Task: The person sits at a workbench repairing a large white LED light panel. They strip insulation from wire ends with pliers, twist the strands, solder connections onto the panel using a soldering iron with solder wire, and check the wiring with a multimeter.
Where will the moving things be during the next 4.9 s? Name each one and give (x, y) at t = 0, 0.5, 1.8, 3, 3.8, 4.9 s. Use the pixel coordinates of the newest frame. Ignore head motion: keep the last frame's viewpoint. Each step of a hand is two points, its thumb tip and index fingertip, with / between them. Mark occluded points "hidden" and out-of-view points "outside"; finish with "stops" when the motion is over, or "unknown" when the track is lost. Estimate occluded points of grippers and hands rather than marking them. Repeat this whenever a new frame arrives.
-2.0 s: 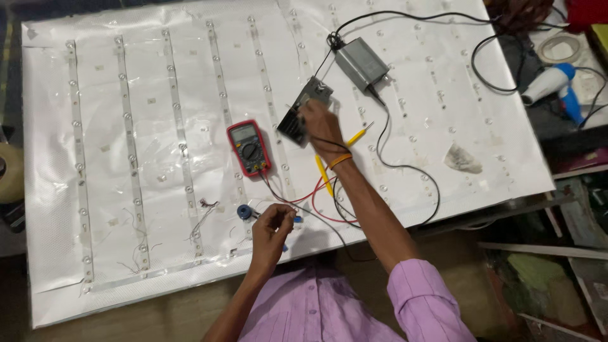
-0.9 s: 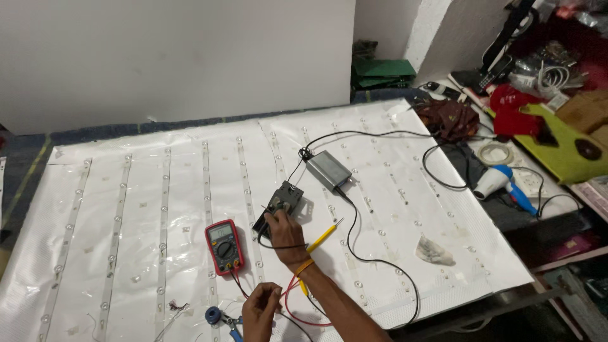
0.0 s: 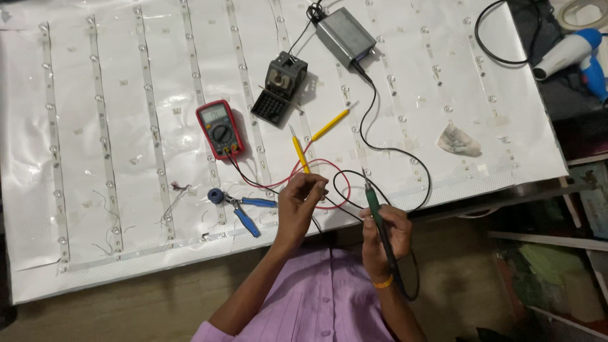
green and black soldering iron: (378, 219) (381, 239) (386, 236) (388, 224) (372, 237) (425, 263)
short thin wire piece: (324, 196) (351, 200) (361, 203) (352, 208) (351, 235) hidden
left hand: (321, 184)/(323, 183) (343, 202)/(345, 203) (359, 207)/(362, 203) (356, 222)/(350, 217) (338, 235)/(340, 238) (302, 213)/(300, 218)
right hand: (373, 222)/(384, 209) (367, 230)/(380, 217) (372, 229)/(382, 217) (360, 217)/(373, 209) (349, 231)/(363, 225) (408, 255)/(417, 248)

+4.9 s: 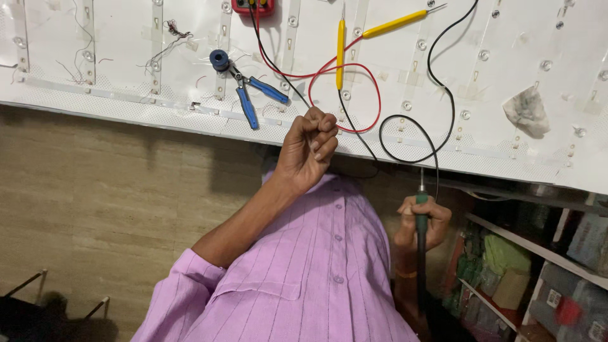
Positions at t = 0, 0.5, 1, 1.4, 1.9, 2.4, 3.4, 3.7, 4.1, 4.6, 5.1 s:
green and black soldering iron: (422, 221) (415, 183) (388, 171) (387, 168) (261, 114) (276, 109) (393, 184) (394, 185) (392, 187) (377, 192) (396, 188)
blue-handled wire stripper pliers: (249, 90) (249, 90) (249, 90) (249, 90) (249, 91) (257, 100) (373, 166) (375, 168) (375, 172) (361, 183) (382, 176)
short thin wire piece: hidden (373, 160) (348, 158) (344, 154) (239, 147) (228, 127) (354, 145) (359, 149) (358, 152) (346, 164) (321, 150)
left hand: (316, 121)/(312, 126) (358, 157)/(362, 162) (344, 166)/(345, 162) (335, 157)/(335, 157) (235, 149)/(237, 154) (227, 131)/(231, 128) (345, 146)/(351, 145) (351, 150)/(356, 148) (352, 153)/(354, 151) (343, 162)/(335, 165) (319, 150)/(315, 151)
right hand: (408, 208)/(420, 205) (391, 164)/(410, 160) (356, 160)/(372, 154) (356, 153)/(374, 150) (245, 131)/(248, 104) (268, 115)/(262, 92) (356, 172)/(390, 168) (359, 173)/(390, 170) (357, 174)/(387, 170) (345, 178)/(378, 180) (365, 172)/(397, 171)

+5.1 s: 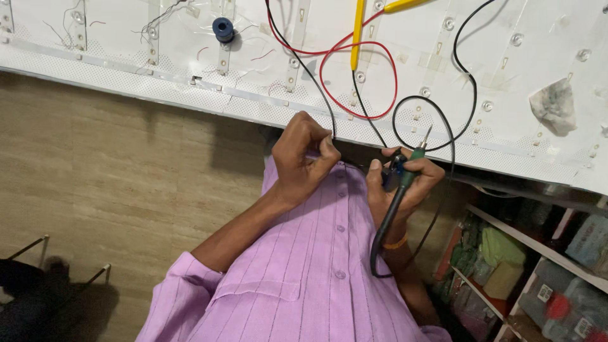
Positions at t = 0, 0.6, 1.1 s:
green and black soldering iron: (407, 181) (378, 179) (376, 183)
blue-handled wire stripper pliers: (394, 168) (360, 169) (359, 172)
short thin wire piece: (331, 137) (350, 146) (347, 156)
left hand: (329, 137)/(324, 138) (344, 151)/(345, 146) (340, 152)/(340, 149)
right hand: (375, 162)/(410, 164) (343, 156)/(375, 163) (342, 162)/(373, 170)

